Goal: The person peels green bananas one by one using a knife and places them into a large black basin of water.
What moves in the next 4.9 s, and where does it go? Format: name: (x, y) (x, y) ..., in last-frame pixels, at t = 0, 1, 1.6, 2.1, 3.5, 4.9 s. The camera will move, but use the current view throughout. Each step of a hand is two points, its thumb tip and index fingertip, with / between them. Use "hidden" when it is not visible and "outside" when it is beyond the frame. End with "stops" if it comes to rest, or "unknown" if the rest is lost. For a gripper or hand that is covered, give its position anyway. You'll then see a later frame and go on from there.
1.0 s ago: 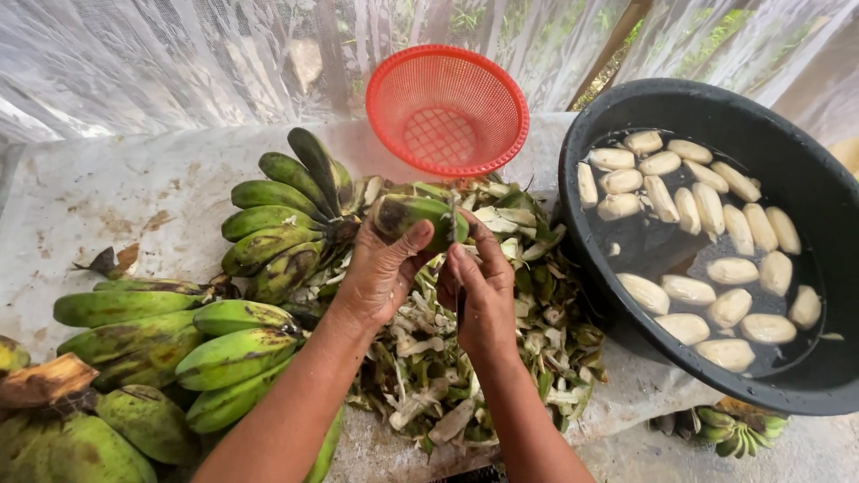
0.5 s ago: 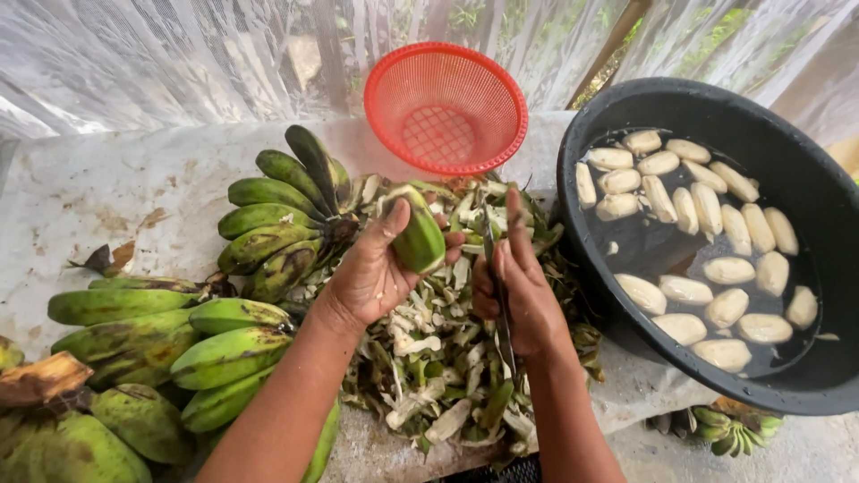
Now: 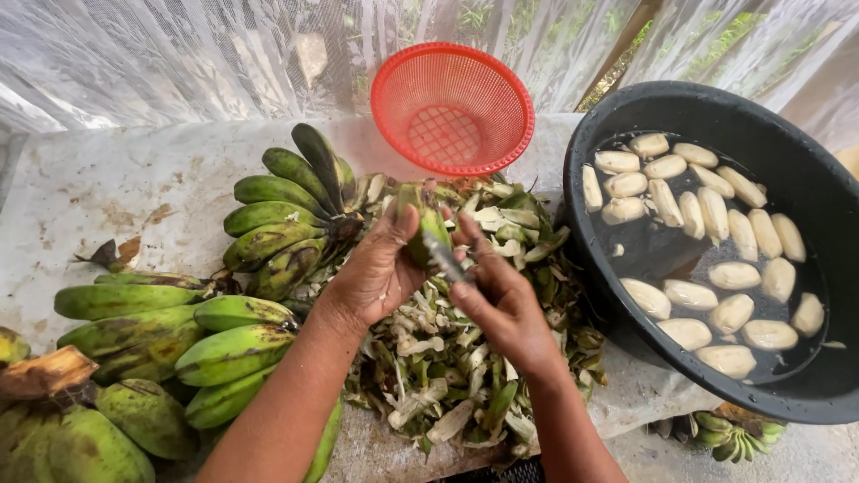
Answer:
paring knife: (454, 270) (440, 268) (437, 258) (432, 242) (481, 242) (456, 268)
left hand: (402, 211)/(430, 191) (396, 209)/(419, 200) (397, 210)/(430, 186) (400, 213)/(425, 191) (376, 192)/(413, 173) (400, 206)/(426, 181)
right hand: (453, 286)/(466, 219) (441, 274)/(445, 233) (435, 277)/(473, 191) (434, 258)/(438, 217) (486, 256)/(512, 196) (454, 285)/(455, 230)

